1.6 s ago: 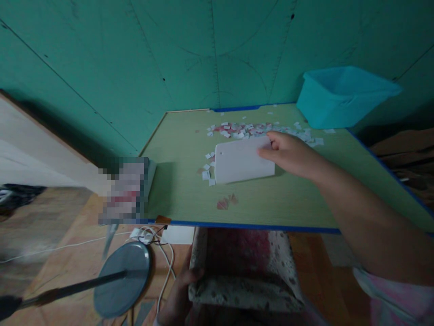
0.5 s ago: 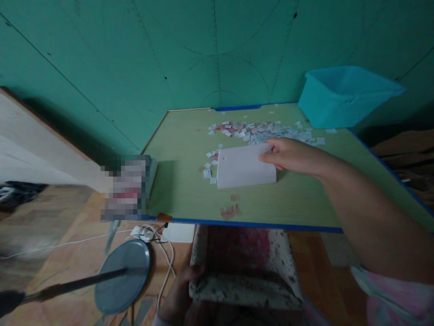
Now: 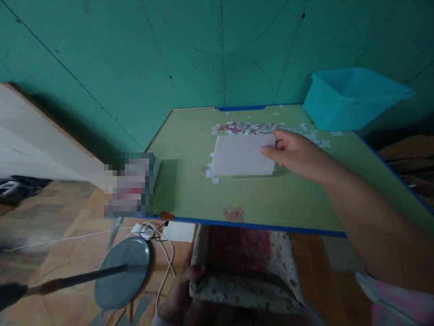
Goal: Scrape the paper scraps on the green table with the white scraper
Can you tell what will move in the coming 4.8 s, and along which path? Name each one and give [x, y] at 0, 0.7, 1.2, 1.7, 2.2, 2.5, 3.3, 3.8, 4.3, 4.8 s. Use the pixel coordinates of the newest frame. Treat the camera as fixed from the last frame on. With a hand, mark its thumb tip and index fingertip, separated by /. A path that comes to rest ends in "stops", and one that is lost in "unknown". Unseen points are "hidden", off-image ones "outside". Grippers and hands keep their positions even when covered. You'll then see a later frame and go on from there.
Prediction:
white plastic scraper: [243, 156] [245, 157] [254, 146] [257, 147] [268, 145] [269, 133] [244, 149] [250, 148] [252, 154] [258, 153]
right hand: [260, 152]/[265, 152] [260, 151]/[265, 150] [269, 142]/[276, 142] [273, 141]/[282, 140] [286, 136]/[298, 135] [287, 130]/[298, 131] [263, 146]/[264, 138] [268, 143]/[270, 137] [271, 145]/[272, 141] [277, 141]/[277, 140]

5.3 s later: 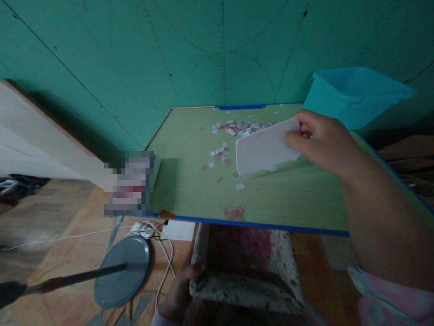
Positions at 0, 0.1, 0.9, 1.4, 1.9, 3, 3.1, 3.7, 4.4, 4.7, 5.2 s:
white plastic scraper: [267, 148] [264, 154] [248, 144] [238, 152] [251, 151] [273, 144] [271, 147] [267, 143] [222, 148] [214, 161] [220, 176]
left hand: [204, 267]/[207, 237] [205, 266]/[208, 236] [205, 266]/[208, 238] [204, 266]/[207, 236] [204, 269]/[208, 241] [203, 265]/[204, 239] [204, 265]/[203, 237] [203, 266]/[202, 243] [204, 265]/[205, 242] [203, 263]/[208, 248] [203, 266]/[208, 238]
right hand: [287, 138]/[294, 138] [284, 142]/[290, 141] [266, 143]/[268, 141] [258, 153]/[257, 148] [269, 148]/[275, 149] [290, 141]/[293, 137] [290, 147]/[290, 145] [285, 144]/[278, 140] [245, 153]/[237, 138] [239, 164]/[225, 157] [251, 175]/[234, 172]

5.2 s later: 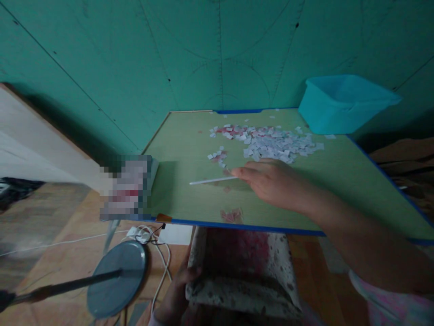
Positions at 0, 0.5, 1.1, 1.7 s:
white plastic scraper: [217, 179] [221, 172] [224, 167] [218, 187]
left hand: [200, 270]/[205, 242] [202, 269]/[205, 243] [201, 270]/[207, 253] [201, 268]/[208, 256]
right hand: [248, 178]/[231, 175] [251, 172]/[240, 167] [253, 168]/[244, 162] [252, 189]/[240, 188]

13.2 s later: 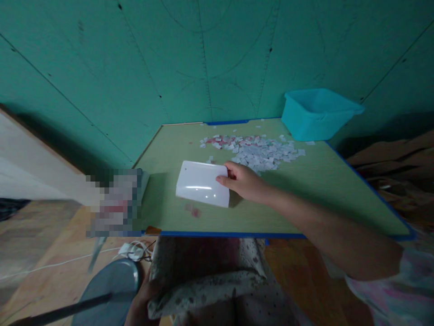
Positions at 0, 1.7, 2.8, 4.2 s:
white plastic scraper: [203, 184] [196, 208] [231, 154] [235, 173]
speckled waste bin: [206, 273] hidden [224, 276] [226, 276]
right hand: [217, 179]/[222, 179] [212, 200]/[218, 197] [244, 148]/[246, 148] [242, 157]/[244, 156]

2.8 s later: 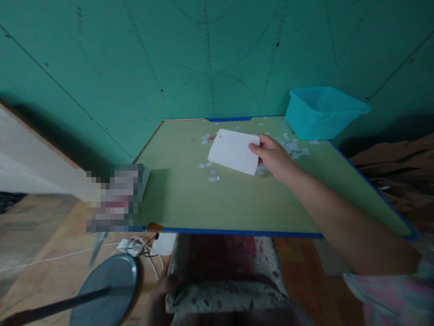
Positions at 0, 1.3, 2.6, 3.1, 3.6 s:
white plastic scraper: [235, 151] [239, 171] [249, 158] [231, 168] [239, 162]
left hand: [180, 276]/[183, 252] [182, 275]/[185, 262] [181, 270]/[182, 242] [186, 273]/[189, 255] [187, 271]/[188, 250]
right hand: [248, 145]/[250, 146] [247, 154]/[248, 154] [259, 146]/[265, 151] [243, 158]/[252, 163] [249, 152]/[255, 156]

